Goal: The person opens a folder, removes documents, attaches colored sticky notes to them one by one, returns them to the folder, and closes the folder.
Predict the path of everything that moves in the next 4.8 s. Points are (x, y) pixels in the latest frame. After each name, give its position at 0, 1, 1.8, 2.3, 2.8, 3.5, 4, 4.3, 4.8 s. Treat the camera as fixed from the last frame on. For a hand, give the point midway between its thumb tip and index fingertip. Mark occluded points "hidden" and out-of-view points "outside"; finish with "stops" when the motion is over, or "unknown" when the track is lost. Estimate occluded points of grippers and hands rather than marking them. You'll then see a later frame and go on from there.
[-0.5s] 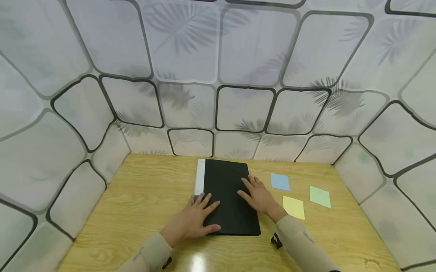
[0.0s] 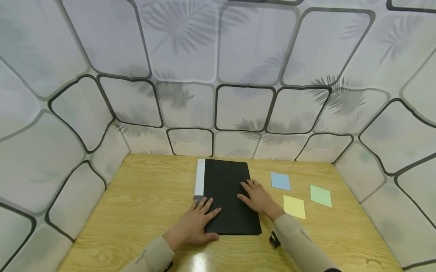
black folder: (225, 196) (225, 195) (226, 192) (221, 187) (213, 185) (198, 183) (188, 187) (184, 187) (182, 189)
left hand: (220, 222) (218, 221) (215, 216) (207, 214) (200, 214) (190, 214) (180, 213) (175, 214) (168, 219)

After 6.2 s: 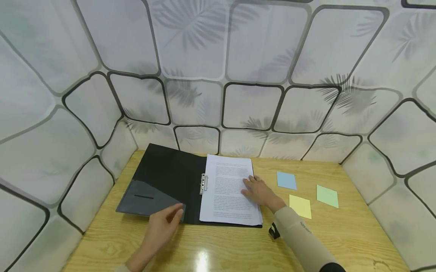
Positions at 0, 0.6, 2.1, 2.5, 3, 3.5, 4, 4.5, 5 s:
left hand: (183, 207) (199, 182) (203, 185) (203, 185) (202, 182) (202, 180) (203, 176) (202, 171) (203, 171)

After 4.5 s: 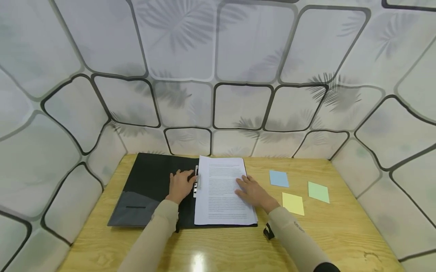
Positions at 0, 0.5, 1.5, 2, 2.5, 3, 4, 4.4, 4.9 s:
black folder: (185, 187) (185, 187) (185, 187) (185, 187) (185, 187) (185, 187) (178, 190) (172, 189) (157, 190)
stack of printed documents: (224, 190) (224, 190) (225, 189) (231, 189) (239, 189) stops
left hand: (195, 173) (196, 173) (196, 173) (196, 173) (195, 173) (164, 171) (132, 180) (129, 173) (110, 161)
right hand: (237, 185) (237, 184) (192, 221) (200, 218) (209, 217) stops

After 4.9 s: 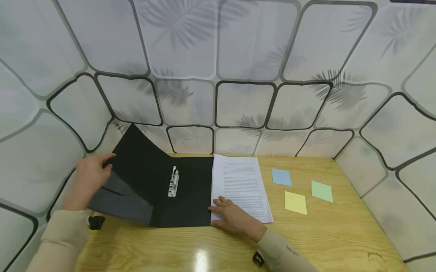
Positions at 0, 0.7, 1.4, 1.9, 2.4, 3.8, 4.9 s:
black folder: (159, 187) (147, 189) (144, 189) (144, 190) (139, 190) stops
left hand: (113, 159) (100, 153) (94, 154) (96, 154) (135, 162) (219, 206) (219, 206)

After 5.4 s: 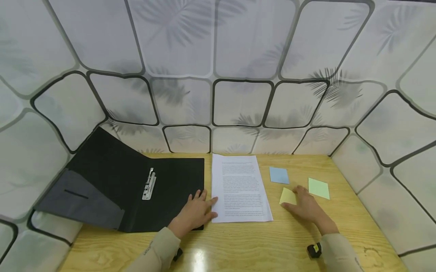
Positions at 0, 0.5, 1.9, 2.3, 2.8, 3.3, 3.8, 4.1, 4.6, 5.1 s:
yellow sticky note pad: (289, 198) (289, 201) (257, 194) (243, 195) (229, 195) (221, 194) (219, 194) (218, 195) (220, 200) (216, 194)
right hand: (287, 197) (289, 193) (259, 179) (243, 179) (228, 184) (222, 194) (219, 194) (218, 195) (220, 196) (219, 190)

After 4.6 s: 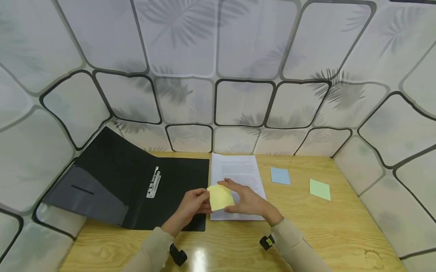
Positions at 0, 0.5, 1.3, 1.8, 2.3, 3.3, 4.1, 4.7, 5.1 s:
yellow sticky note pad: (220, 197) (216, 192) (219, 204) (220, 207) (210, 205) (146, 250) (145, 252) (149, 250) (149, 250)
single yellow sticky note: hidden (219, 186) (221, 188) (226, 185) (240, 174) (239, 174) (236, 176) (234, 176) (233, 178)
left hand: (212, 193) (212, 192) (214, 202) (213, 205) (203, 205) (139, 251) (133, 254) (158, 216) (192, 191)
right hand: (221, 195) (220, 189) (227, 186) (233, 181) (246, 173) (244, 173) (242, 174) stops

